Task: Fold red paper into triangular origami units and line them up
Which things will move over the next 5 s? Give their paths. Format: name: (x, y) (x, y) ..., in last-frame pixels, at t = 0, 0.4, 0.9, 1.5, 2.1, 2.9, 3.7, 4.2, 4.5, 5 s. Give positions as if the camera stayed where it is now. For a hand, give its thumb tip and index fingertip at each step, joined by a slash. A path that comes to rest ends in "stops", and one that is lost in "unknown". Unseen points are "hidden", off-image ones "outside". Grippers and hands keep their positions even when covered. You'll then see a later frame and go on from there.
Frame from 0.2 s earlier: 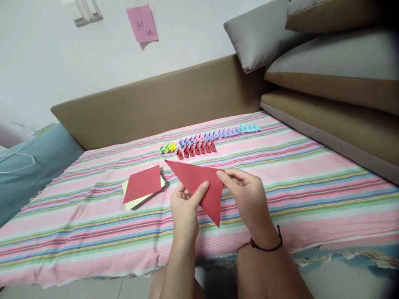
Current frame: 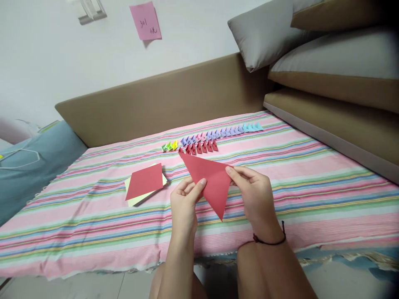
red paper sheet: (210, 179) (215, 179) (212, 179) (208, 180) (208, 180) (162, 208) (160, 213) (180, 185) (203, 179) (215, 196)
left hand: (206, 179)/(201, 175) (205, 181)/(201, 179) (198, 179)/(196, 178) (200, 179)/(199, 176) (200, 178)/(199, 176) (157, 182)/(167, 179) (157, 182)/(167, 184) (173, 179)/(177, 178) (191, 176)/(194, 175) (206, 184)/(212, 179)
right hand: (228, 168)/(225, 170) (231, 168)/(230, 168) (226, 172)/(228, 168) (224, 172)/(225, 170) (222, 173)/(223, 172) (172, 239)/(158, 242) (165, 246)/(152, 261) (197, 200)/(200, 200) (222, 174)/(227, 170) (218, 182)/(213, 164)

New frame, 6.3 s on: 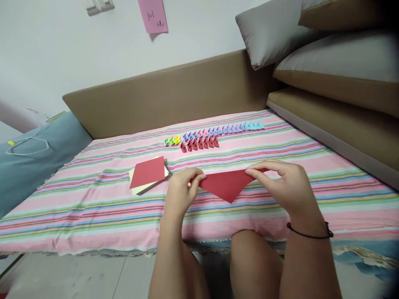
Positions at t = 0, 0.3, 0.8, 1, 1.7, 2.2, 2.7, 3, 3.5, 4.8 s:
red paper sheet: (227, 183) (223, 173) (211, 161) (223, 170) (219, 178) (206, 174) (206, 175) (205, 172) (174, 177) (203, 179)
left hand: (203, 175)/(206, 180) (177, 167)/(180, 171) (208, 168)/(206, 164) (215, 174)/(215, 169) (214, 168)/(203, 160) (201, 166)/(195, 163) (197, 170)/(190, 162) (190, 166)/(189, 160) (168, 161)/(178, 175) (196, 165)/(194, 160)
right hand: (250, 170)/(249, 173) (253, 165)/(253, 164) (236, 164)/(237, 161) (232, 163)/(230, 163) (204, 178)/(206, 174) (210, 170)/(204, 174) (222, 163)/(223, 172) (222, 164)/(219, 169) (185, 192)/(181, 196) (216, 169)/(216, 170)

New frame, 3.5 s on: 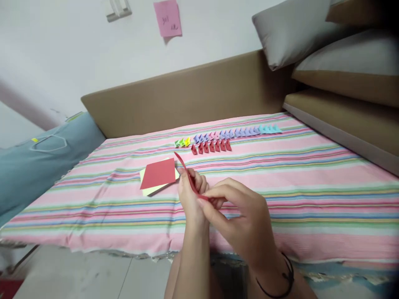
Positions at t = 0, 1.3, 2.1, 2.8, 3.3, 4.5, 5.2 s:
red paper sheet: (191, 181) (222, 185) (229, 175) (233, 186) (231, 182) (229, 167) (236, 169)
left hand: (184, 163)/(194, 179) (214, 169)/(211, 164) (218, 168)/(217, 168) (231, 179)/(237, 175) (225, 179)/(234, 179) (216, 169)/(215, 172) (222, 172)/(212, 165)
right hand: (205, 199)/(201, 204) (238, 175)/(236, 175) (248, 167)/(245, 166) (241, 178)/(237, 182) (277, 172)/(273, 172) (249, 183)/(248, 166) (265, 169)/(264, 180)

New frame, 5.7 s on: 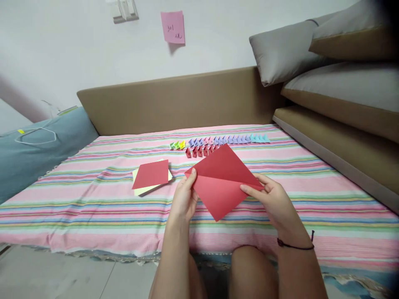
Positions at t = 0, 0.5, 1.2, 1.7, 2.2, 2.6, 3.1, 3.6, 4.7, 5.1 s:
red paper sheet: (223, 180) (221, 176) (229, 179) (206, 171) (216, 174) (218, 176) (217, 176) (218, 178) (224, 178) (229, 178)
left hand: (198, 169)/(203, 167) (204, 168)/(206, 166) (217, 173)/(231, 171) (213, 191)/(218, 169) (224, 178)/(220, 172) (222, 178)/(218, 175) (222, 178)/(214, 170) (224, 177)/(216, 173) (224, 179)/(217, 175) (219, 178)/(212, 176)
right hand: (242, 185)/(241, 175) (245, 170)/(233, 163) (243, 169)/(233, 169) (216, 193)/(210, 189) (229, 175)/(232, 171) (233, 174)/(232, 178) (232, 173)/(231, 177) (235, 172)/(233, 179) (241, 171)/(238, 174) (246, 171)/(243, 173)

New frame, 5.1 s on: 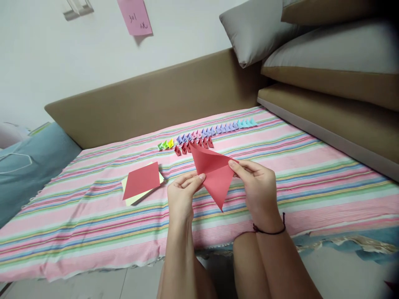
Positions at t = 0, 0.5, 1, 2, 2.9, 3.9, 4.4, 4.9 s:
red paper sheet: (216, 172) (210, 177) (214, 176) (218, 179) (216, 183) (213, 185) stops
left hand: (206, 175)/(199, 173) (211, 180)/(208, 174) (203, 175)/(204, 180) (197, 174)/(198, 174) (201, 175)/(202, 176) (194, 171)/(195, 173) (189, 171)/(189, 175) (183, 169)/(184, 169)
right hand: (231, 162)/(230, 164) (224, 167)/(222, 168) (227, 165)/(225, 167) (231, 167)/(230, 168) (227, 170)/(227, 173) (225, 171)/(225, 173) stops

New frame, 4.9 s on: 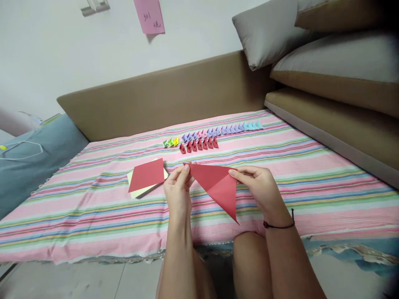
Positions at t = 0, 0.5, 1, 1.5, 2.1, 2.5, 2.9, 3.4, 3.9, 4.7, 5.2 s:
red paper sheet: (219, 184) (219, 184) (220, 172) (221, 171) (226, 165) (229, 161) (237, 158) (240, 156) (236, 157) (209, 174) (215, 180)
left hand: (190, 164)/(191, 165) (184, 167)/(185, 166) (214, 170)/(220, 178) (221, 175)/(219, 184) (226, 186)/(218, 181) (228, 189)/(221, 184) (230, 193)/(225, 185) (228, 193)/(223, 185) (223, 189)/(221, 184) (203, 174)/(207, 171) (208, 179)/(211, 179)
right hand: (230, 171)/(230, 174) (230, 172)/(229, 174) (235, 164)/(234, 166) (239, 162)/(238, 163) (244, 160)/(242, 161) (251, 158)/(249, 162) (257, 157)/(255, 161) (262, 157)/(259, 162) (256, 158)/(254, 159) (217, 171)/(210, 167) (230, 171)/(227, 175)

